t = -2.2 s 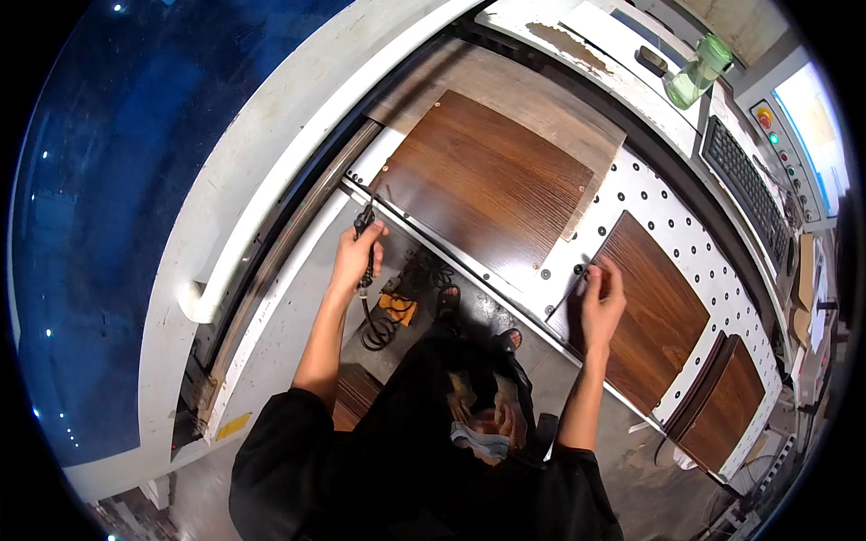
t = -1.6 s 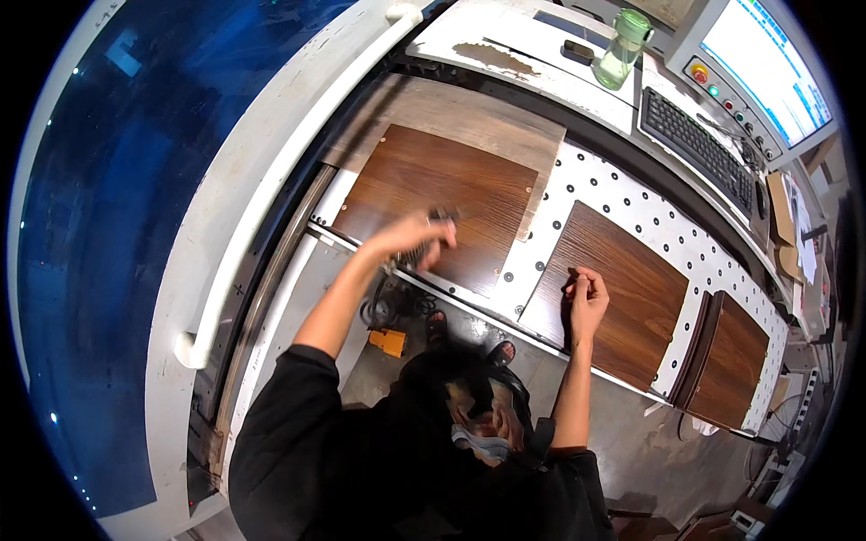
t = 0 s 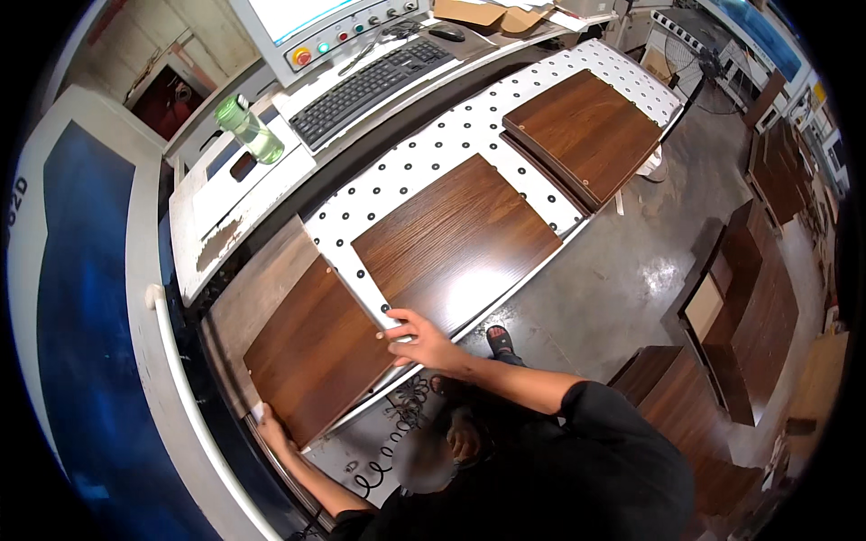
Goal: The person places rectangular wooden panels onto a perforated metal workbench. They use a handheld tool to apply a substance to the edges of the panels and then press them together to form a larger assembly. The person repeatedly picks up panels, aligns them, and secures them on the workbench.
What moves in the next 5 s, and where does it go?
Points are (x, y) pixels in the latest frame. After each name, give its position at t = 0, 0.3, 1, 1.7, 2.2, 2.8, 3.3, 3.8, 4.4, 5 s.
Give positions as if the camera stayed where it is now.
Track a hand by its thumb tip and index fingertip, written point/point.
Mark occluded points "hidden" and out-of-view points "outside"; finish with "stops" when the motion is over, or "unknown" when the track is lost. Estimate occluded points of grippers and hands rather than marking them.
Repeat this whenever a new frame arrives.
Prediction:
dark wood panel with drilled holes: (318, 352) (440, 247) (588, 136) (585, 125) stops
dark wood panel: (457, 243) (457, 243) (457, 243) (450, 251) (453, 247) (451, 244) (397, 280) (289, 345) (239, 345) (230, 355)
worn light wood board: (257, 287) (257, 287) (257, 287) (272, 312) (259, 331) (242, 347) (247, 333) stops
left hand: (262, 402)/(274, 404) (341, 309)/(347, 306) (565, 187)/(537, 177) (333, 310)/(308, 314) (289, 343)/(265, 352) (276, 351)/(253, 356) (389, 324)/(362, 313) (291, 390)/(261, 400) (270, 368)/(251, 393) (249, 386)/(235, 397)
right hand: (393, 349)/(389, 322) (546, 282)/(540, 251) (606, 187)/(636, 182) (545, 232)/(544, 212) (528, 222)/(532, 202) (528, 217)/(531, 198) (487, 239)/(489, 219) (378, 340)/(364, 319) (387, 343)/(372, 335) (384, 346)/(370, 336)

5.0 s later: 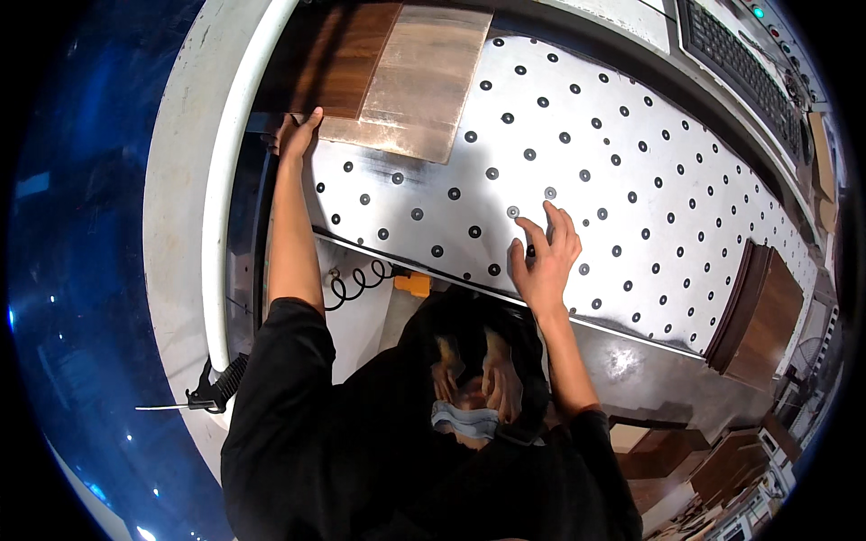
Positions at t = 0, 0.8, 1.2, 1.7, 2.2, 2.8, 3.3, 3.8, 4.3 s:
dark wood panel: (332, 61) (343, 60) (339, 62) (345, 59) (344, 59) (353, 56) (573, 212) hidden hidden
worn light wood board: (413, 84) (422, 76) (415, 68) (416, 78) (412, 79) (435, 88) (435, 88) hidden hidden
left hand: (321, 109)/(292, 104) (332, 112)/(296, 112) (331, 113)/(295, 115) (337, 114)/(300, 114) (341, 108)/(302, 110) (343, 107)/(314, 102) (694, 289)/(693, 249) (744, 276)/(725, 247) (746, 280)/(721, 252)
right hand: (520, 243)/(522, 222) (442, 164)/(451, 116) (390, 156)/(401, 110) (350, 156)/(369, 107) (357, 150)/(371, 105) (511, 315)/(522, 296) (680, 410)/(687, 400) (776, 347)/(777, 345) (774, 330)/(758, 324)

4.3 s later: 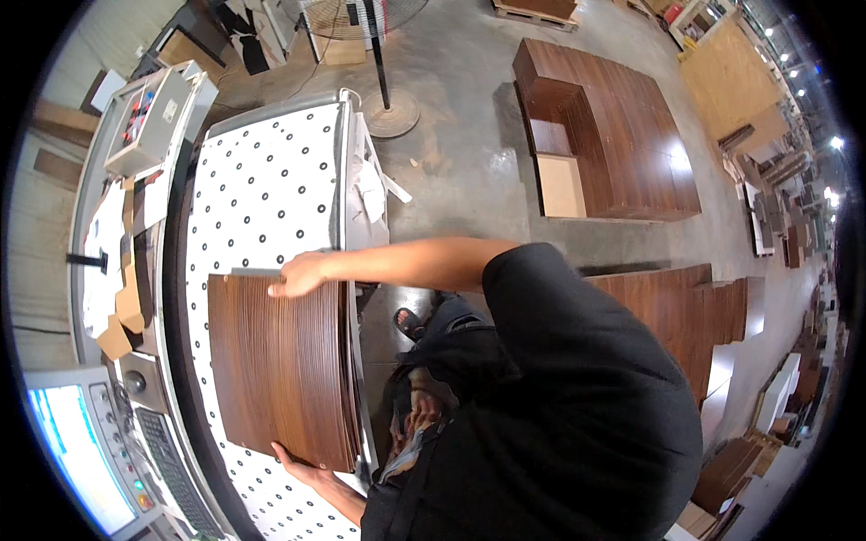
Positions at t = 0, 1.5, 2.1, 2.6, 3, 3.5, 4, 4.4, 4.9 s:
stack of dark wood panels: (284, 369) (243, 304) (240, 310) (248, 308) (269, 298) (429, 178) (567, 164) (547, 127) (574, 115)
left hand: (271, 443)/(279, 435) (229, 418)/(201, 384) (223, 424)/(203, 389) (224, 416)/(206, 385) (232, 407)/(215, 374) (349, 217)/(323, 229) (514, 120)/(506, 149) (504, 82)/(494, 112) (554, 81)/(537, 103)
right hand: (270, 291)/(293, 276) (346, 281)/(324, 212) (331, 276)/(320, 209) (332, 282)/(314, 204) (345, 273)/(328, 202) (517, 183)/(503, 184) (637, 163)/(630, 181) (614, 128)/(612, 152) (638, 138)/(632, 158)

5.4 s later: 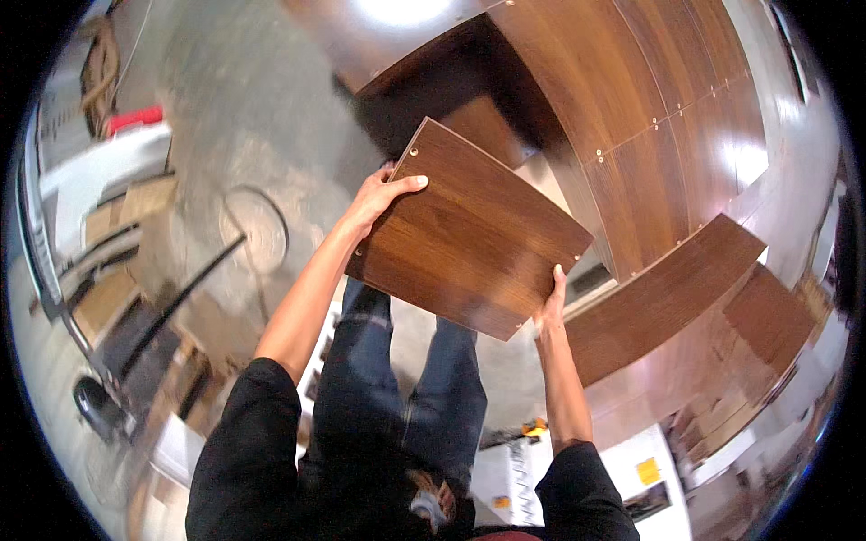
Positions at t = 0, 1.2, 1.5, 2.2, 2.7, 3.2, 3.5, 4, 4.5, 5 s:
stack of dark wood panels: (467, 230) (453, 121) (457, 132) stops
left hand: (424, 182)/(407, 180) (375, 137)/(392, 132) (363, 138)/(374, 136) (431, 399)/(441, 394) (361, 523)/(357, 530) (354, 515)/(348, 517) (356, 515)/(350, 519) (363, 517)/(357, 520) (361, 516)/(354, 518) (356, 513)/(350, 514)
right hand: (560, 267)/(537, 259) (501, 175)/(482, 165) (497, 173)/(486, 171) (542, 293)/(540, 291) (447, 370)/(452, 349) (407, 400)/(405, 383) (424, 385)/(427, 367) (375, 372)/(385, 367) (382, 390)/(384, 377) (371, 396)/(373, 380)

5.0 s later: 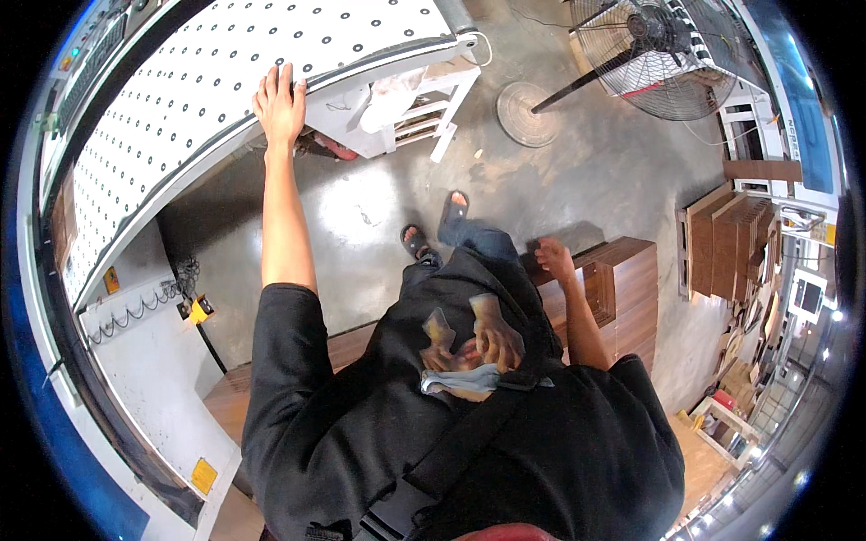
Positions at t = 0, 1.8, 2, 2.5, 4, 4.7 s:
left hand: (302, 82)/(287, 64) (331, 120)/(310, 99) (343, 167)/(314, 148) (369, 329)/(373, 330) (445, 434)/(445, 425) (433, 526)/(434, 513)
right hand: (541, 245)/(537, 243) (446, 150)/(440, 149) (425, 160)/(417, 159) (305, 201)/(304, 203) (315, 262)/(321, 254) (380, 297)/(384, 292)

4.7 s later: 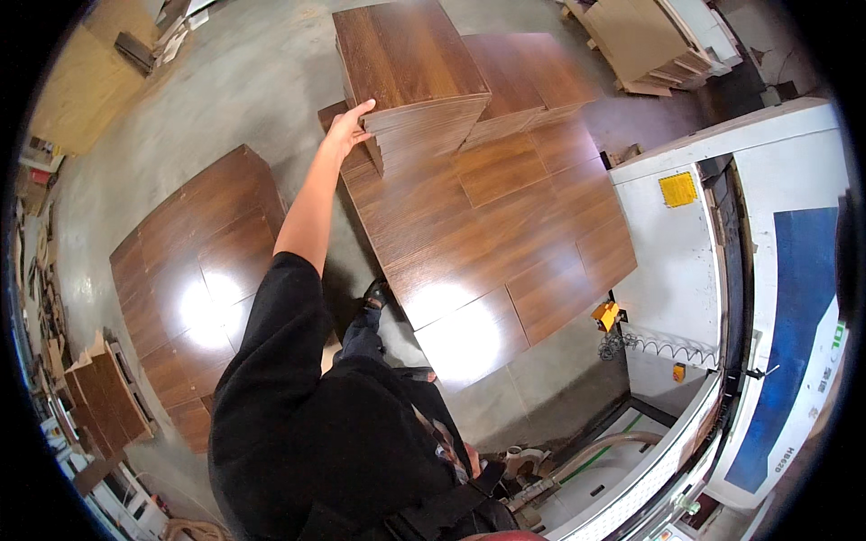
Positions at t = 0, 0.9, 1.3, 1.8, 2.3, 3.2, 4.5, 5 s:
black air blow gun: (756, 373) (756, 373) (756, 373) (756, 373) (756, 373) (756, 373) (747, 371) (691, 447)
small bundle of dark wood panels: (409, 54) (392, 109) (418, 170) (490, 376) (525, 509) (608, 490) (638, 469) (649, 472)
left hand: (370, 100)/(363, 111) (371, 192)/(366, 191) (333, 155)/(347, 160) (411, 313)/(417, 310) (533, 458)/(528, 453) (620, 454)/(612, 448) (740, 358)/(755, 343) (678, 430)/(674, 430)
right hand: (454, 443)/(449, 438) (424, 160)/(420, 167) (450, 231)/(447, 226) (483, 410)/(478, 392) (472, 522)/(476, 512) (572, 508)/(560, 505) (602, 493)/(595, 486) (620, 494)/(615, 496)

